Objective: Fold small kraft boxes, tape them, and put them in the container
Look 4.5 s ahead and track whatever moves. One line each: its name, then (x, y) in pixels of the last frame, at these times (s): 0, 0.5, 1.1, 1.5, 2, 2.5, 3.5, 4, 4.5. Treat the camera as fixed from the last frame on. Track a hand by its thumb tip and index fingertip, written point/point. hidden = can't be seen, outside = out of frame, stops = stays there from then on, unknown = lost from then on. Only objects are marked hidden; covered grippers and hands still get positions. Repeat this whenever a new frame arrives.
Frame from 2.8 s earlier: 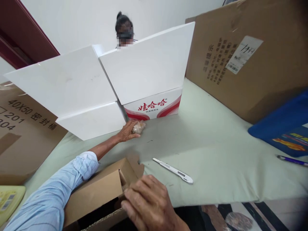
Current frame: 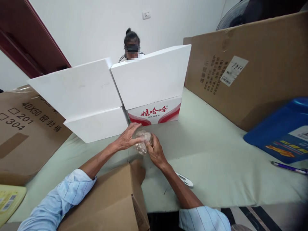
roll of clear tape: (143, 141) (142, 129) (139, 130) (139, 130) (139, 130) (139, 130) (139, 130) hidden hidden
small kraft box: (108, 200) (108, 200) (101, 213) (110, 214) (103, 230) outside outside outside outside
left hand: (144, 140)/(143, 125) (138, 135)/(141, 130) (127, 137)/(131, 128) (62, 195)/(75, 185) (90, 210)/(98, 179) outside/(94, 193) outside/(67, 200) outside/(40, 202) outside/(18, 209)
right hand: (146, 140)/(149, 132) (140, 146)/(139, 133) (129, 188)/(121, 178) (127, 169)/(137, 172) (124, 201)/(135, 146) (132, 201)/(137, 153) (144, 197)/(144, 179) unknown

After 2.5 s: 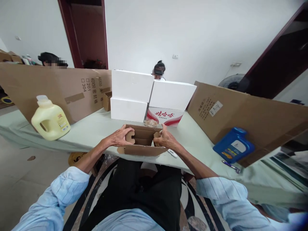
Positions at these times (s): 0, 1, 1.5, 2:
small kraft box: (142, 141) (143, 140) (138, 136) (137, 138)
left hand: (133, 145)/(134, 133) (127, 149)/(126, 127) (122, 141)/(120, 121) (115, 138)/(118, 117)
right hand: (153, 140)/(158, 125) (162, 137)/(160, 135) unknown

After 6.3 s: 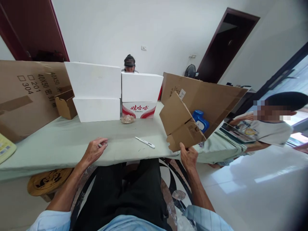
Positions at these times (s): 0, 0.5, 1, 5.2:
small kraft box: (180, 123) (168, 105) (160, 105) (158, 107)
small kraft box: (66, 105) (66, 105) (66, 105) (70, 127)
left hand: (108, 144)/(110, 142) (112, 153)/(113, 150) (113, 152)/(113, 150) (68, 145)/(34, 130)
right hand: (180, 142)/(180, 149) (172, 119)/(171, 120) (162, 113)/(163, 113) unknown

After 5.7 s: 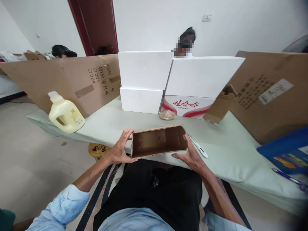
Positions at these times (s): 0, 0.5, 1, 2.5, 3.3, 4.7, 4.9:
small kraft box: (159, 142) (157, 144) (161, 134) (149, 139) stops
white utility knife: (198, 147) (198, 147) (198, 147) (197, 135) (163, 130) (167, 124) (166, 124)
left hand: (137, 158)/(134, 128) (138, 153)/(139, 122) (133, 158)/(140, 136) (134, 152)/(125, 135) (131, 152)/(127, 130) (136, 137)/(140, 131) (137, 136)/(143, 132)
right hand: (172, 152)/(181, 131) (166, 157)/(171, 137) (175, 137)/(171, 138) (198, 139)/(195, 138) (169, 138)/(166, 137) (164, 130)/(165, 128) (164, 131)/(165, 129)

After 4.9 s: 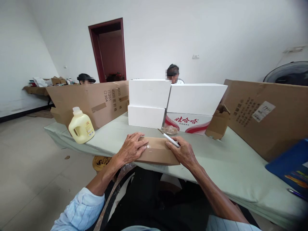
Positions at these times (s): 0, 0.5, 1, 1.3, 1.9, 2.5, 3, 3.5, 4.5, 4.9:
white utility knife: (169, 138) (170, 139) (170, 139) (170, 139) (169, 138) (158, 150) (155, 148) (153, 147) (192, 156) (201, 165)
left hand: (144, 145)/(149, 142) (145, 145)/(150, 146) (149, 158)/(150, 145) (149, 154)/(150, 146) (136, 163)/(139, 139) (137, 165)/(140, 140) (137, 165)/(140, 140) (137, 164)/(140, 140) (138, 162)/(138, 140) (136, 147)/(138, 140)
right hand: (168, 142)/(168, 141) (167, 142)/(168, 141) (167, 141)/(168, 141) (167, 141)/(168, 141) (169, 140)/(171, 141) (163, 149)/(166, 153) (163, 147)/(165, 148) (162, 147)/(167, 150) (196, 156)/(196, 158) (178, 151)/(176, 147)

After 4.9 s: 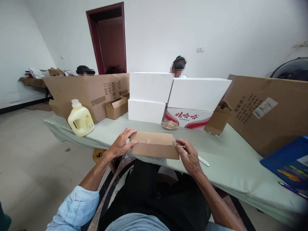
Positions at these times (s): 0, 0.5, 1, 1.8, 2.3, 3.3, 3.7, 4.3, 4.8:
small kraft box: (154, 145) (153, 145) (151, 147) (152, 149) (152, 150) (152, 151) (151, 152) (151, 154) (153, 154)
left hand: (136, 140)/(138, 133) (132, 142)/(138, 133) (131, 139)/(137, 135) (145, 143)/(148, 143) (147, 142)/(149, 146) (145, 134)/(144, 139) (146, 145)/(148, 148) (144, 150)/(149, 149) (145, 157)/(147, 155)
right hand: (178, 145)/(176, 141) (169, 147)/(171, 144) (166, 147)/(170, 150) (165, 144)/(164, 148) (166, 142)/(164, 151) (165, 145)/(164, 156) (165, 147)/(163, 156) (167, 150)/(164, 159) (168, 152)/(165, 160)

